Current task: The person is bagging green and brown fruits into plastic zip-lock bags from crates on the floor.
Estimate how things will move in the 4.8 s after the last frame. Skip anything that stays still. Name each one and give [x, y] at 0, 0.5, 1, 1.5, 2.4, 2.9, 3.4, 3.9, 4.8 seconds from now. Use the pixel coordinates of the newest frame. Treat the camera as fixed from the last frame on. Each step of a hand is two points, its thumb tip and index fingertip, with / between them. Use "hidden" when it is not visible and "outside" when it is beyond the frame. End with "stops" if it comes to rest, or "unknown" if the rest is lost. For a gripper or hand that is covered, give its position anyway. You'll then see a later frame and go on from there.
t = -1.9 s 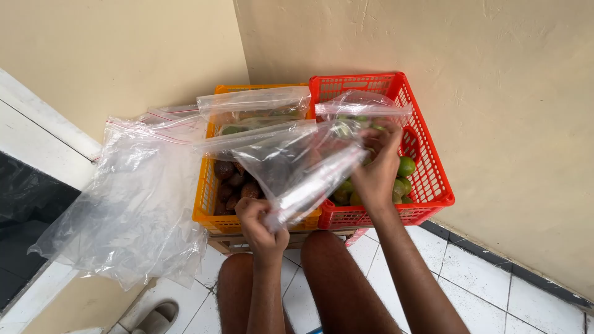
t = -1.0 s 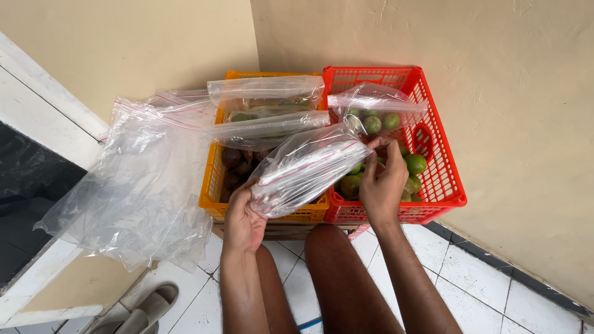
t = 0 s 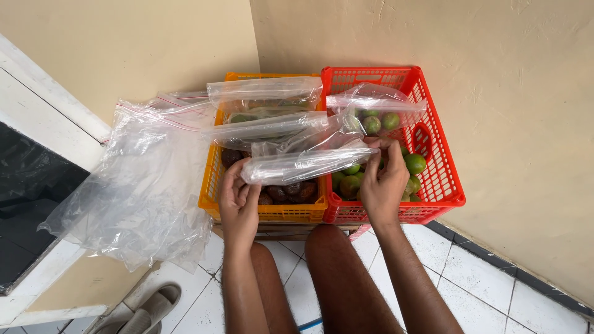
clear zip-lock bag: [306, 156] [321, 161] [301, 166] [302, 169] [291, 177] [300, 164] [272, 169] [275, 162] [274, 164]
left hand: [258, 179]/[249, 159] [257, 181]/[263, 167] [236, 179]/[234, 169] [253, 191]/[254, 177] [255, 176]/[255, 165] [269, 192]/[288, 194] [231, 188]/[237, 157] [244, 177]/[244, 149] [246, 168]/[246, 149]
right hand: [381, 152]/[371, 146] [384, 152]/[389, 149] [370, 164]/[368, 151] [356, 180]/[362, 151] [335, 170]/[340, 151] [341, 168]/[335, 131] [302, 162]/[299, 151] [275, 179]/[266, 163] [363, 165]/[359, 150]

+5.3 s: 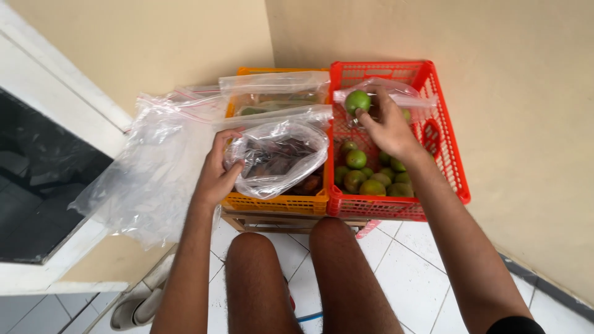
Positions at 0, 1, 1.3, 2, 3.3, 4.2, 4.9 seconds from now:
clear zip-lock bag: [277, 158] [260, 157] [259, 156] [256, 158] [261, 159] stops
green lime with yellow patch: [357, 102] [238, 163] [241, 165] stops
left hand: [242, 167]/[242, 139] [223, 154]/[234, 154] [221, 155]/[229, 130] [223, 157]/[228, 129] [226, 158]/[234, 130] [229, 160]/[239, 133] [231, 163]/[240, 134]
right hand: [361, 112]/[363, 91] [246, 169]/[236, 158] [247, 173]/[232, 157] [251, 170]/[233, 151] [392, 163]/[387, 154] [397, 171]/[399, 150] [393, 173]/[394, 147]

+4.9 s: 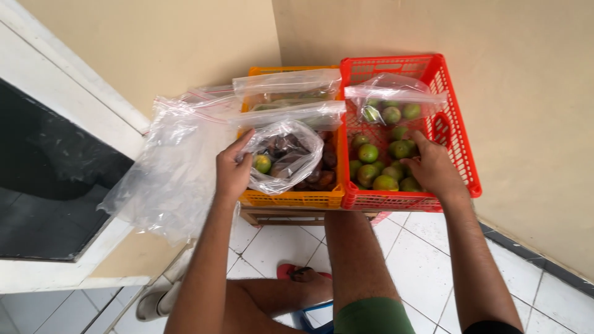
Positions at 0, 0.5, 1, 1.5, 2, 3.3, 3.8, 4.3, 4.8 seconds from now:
green lime: hidden [324, 131] [263, 167] [261, 165] [264, 170] stops
dull green lime: [360, 142] [360, 142] [360, 142] [360, 142] [360, 142] [299, 95] [260, 144] [270, 151] [269, 152]
right hand: [405, 163]/[406, 138] [321, 144]/[325, 119] [267, 174]/[253, 164] [262, 174]/[253, 163] [290, 128]/[281, 122] [298, 107]/[297, 71] [256, 153]/[246, 138] [281, 159]/[262, 143] [278, 155]/[269, 146]

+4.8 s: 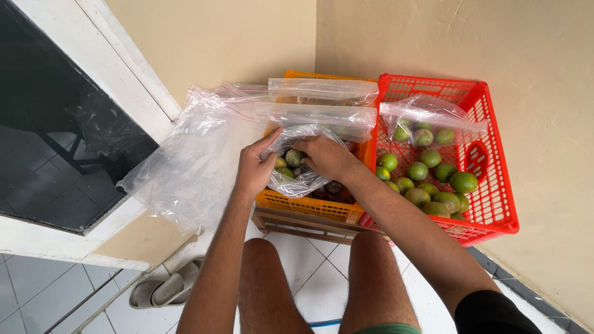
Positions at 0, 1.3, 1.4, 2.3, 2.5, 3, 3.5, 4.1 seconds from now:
left hand: [272, 157]/[283, 129] [280, 166]/[296, 138] stops
right hand: [304, 161]/[295, 151] [434, 189]/[430, 182] [435, 188]/[432, 181] [421, 195]/[417, 185] [418, 192]/[416, 181] [445, 182]/[443, 175] [457, 225]/[425, 206] [454, 219]/[424, 196]

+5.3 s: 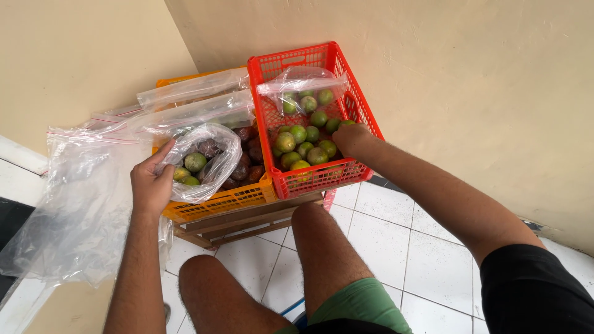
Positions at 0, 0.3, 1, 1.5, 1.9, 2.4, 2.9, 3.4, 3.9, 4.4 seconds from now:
large green lime: hidden hidden [226, 121] [186, 165] [194, 170] stops
left hand: [170, 171]/[175, 141] [169, 170]/[173, 142] [166, 171]/[166, 140] [164, 170]/[164, 140] [160, 170]/[161, 137] [155, 168]/[155, 136] [157, 170]/[159, 137] [161, 170]/[166, 138] stops
right hand: [347, 149]/[345, 144] [351, 148]/[343, 137] [222, 138]/[210, 114] [189, 178]/[166, 160] [198, 179]/[175, 171] [190, 185]/[178, 167] [188, 125]/[183, 123] [311, 105]/[304, 98] [300, 143]/[288, 121] [291, 112]/[287, 109]

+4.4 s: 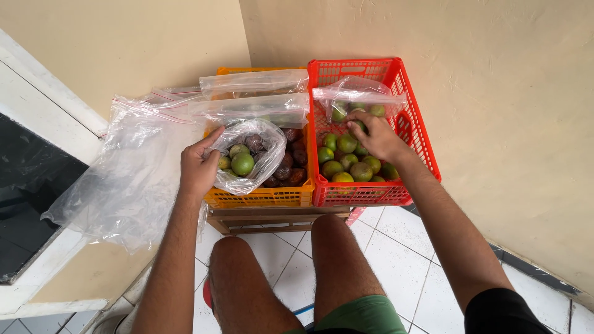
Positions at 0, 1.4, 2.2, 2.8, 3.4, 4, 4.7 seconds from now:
left hand: [215, 158]/[225, 128] [212, 155]/[221, 127] [207, 155]/[208, 133] [209, 129]/[215, 132] [199, 142]/[197, 134] [177, 143]/[172, 134] [190, 143]/[184, 140]
right hand: [347, 123]/[342, 119] [256, 136]/[252, 128] [276, 124]/[272, 116] [299, 126]/[294, 120] [292, 136]/[297, 107] [298, 123]/[291, 108] [283, 123]/[290, 99]

